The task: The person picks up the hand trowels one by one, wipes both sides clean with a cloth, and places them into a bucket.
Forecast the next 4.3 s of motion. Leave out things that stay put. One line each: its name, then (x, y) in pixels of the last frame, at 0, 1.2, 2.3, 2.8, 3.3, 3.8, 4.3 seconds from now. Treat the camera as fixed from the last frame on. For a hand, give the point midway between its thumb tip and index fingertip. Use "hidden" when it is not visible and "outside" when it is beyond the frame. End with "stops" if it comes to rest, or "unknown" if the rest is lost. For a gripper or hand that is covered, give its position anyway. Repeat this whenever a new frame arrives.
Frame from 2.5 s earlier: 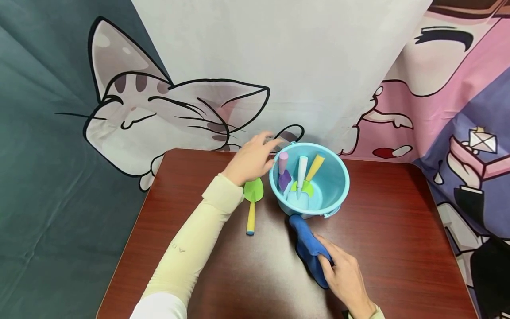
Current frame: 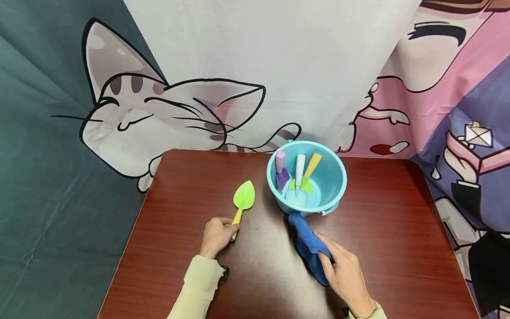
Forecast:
green trowel with yellow handle: (240, 211) (270, 246) stops
blue cloth: (310, 248) (295, 233) (301, 238) (307, 235) (309, 244) (297, 237) (299, 239)
left hand: (237, 227) (252, 254) (256, 253) (250, 252) (247, 251) (255, 250) (254, 251)
right hand: (319, 243) (293, 244) (285, 249) (308, 242) (317, 239) (288, 247) (284, 254)

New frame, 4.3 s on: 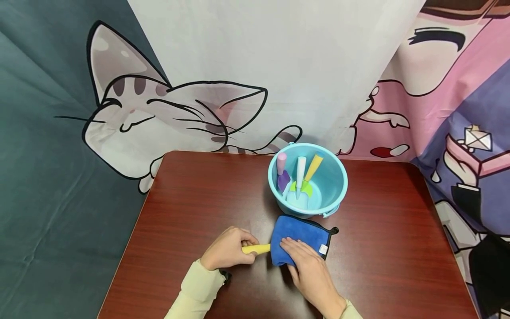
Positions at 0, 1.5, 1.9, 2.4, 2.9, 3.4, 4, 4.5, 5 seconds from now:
blue cloth: (300, 241) (313, 246) (311, 244) (308, 242) (291, 242) (291, 245) (299, 239) (312, 248) (292, 239)
left hand: (255, 253) (246, 246) (250, 249) (251, 255) (254, 252) (257, 253) (250, 251) (245, 249) (249, 252)
right hand: (285, 256) (322, 240) (319, 241) (317, 240) (297, 250) (280, 260) (299, 250) (319, 243) (301, 247)

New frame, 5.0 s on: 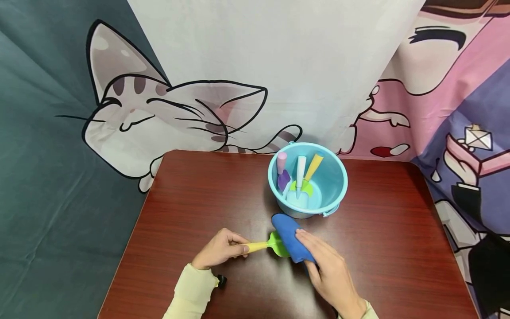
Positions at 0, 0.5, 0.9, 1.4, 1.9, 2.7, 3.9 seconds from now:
green trowel with yellow handle: (266, 245) (265, 246) (265, 245) (251, 235) (250, 197) (277, 181) (287, 185)
blue cloth: (292, 238) (291, 242) (296, 240) (318, 256) (356, 242) (376, 197) (377, 210)
left hand: (249, 252) (253, 251) (248, 251) (233, 241) (235, 201) (276, 178) (285, 186)
right hand: (301, 246) (281, 256) (298, 250) (325, 245) (366, 222) (393, 185) (405, 206)

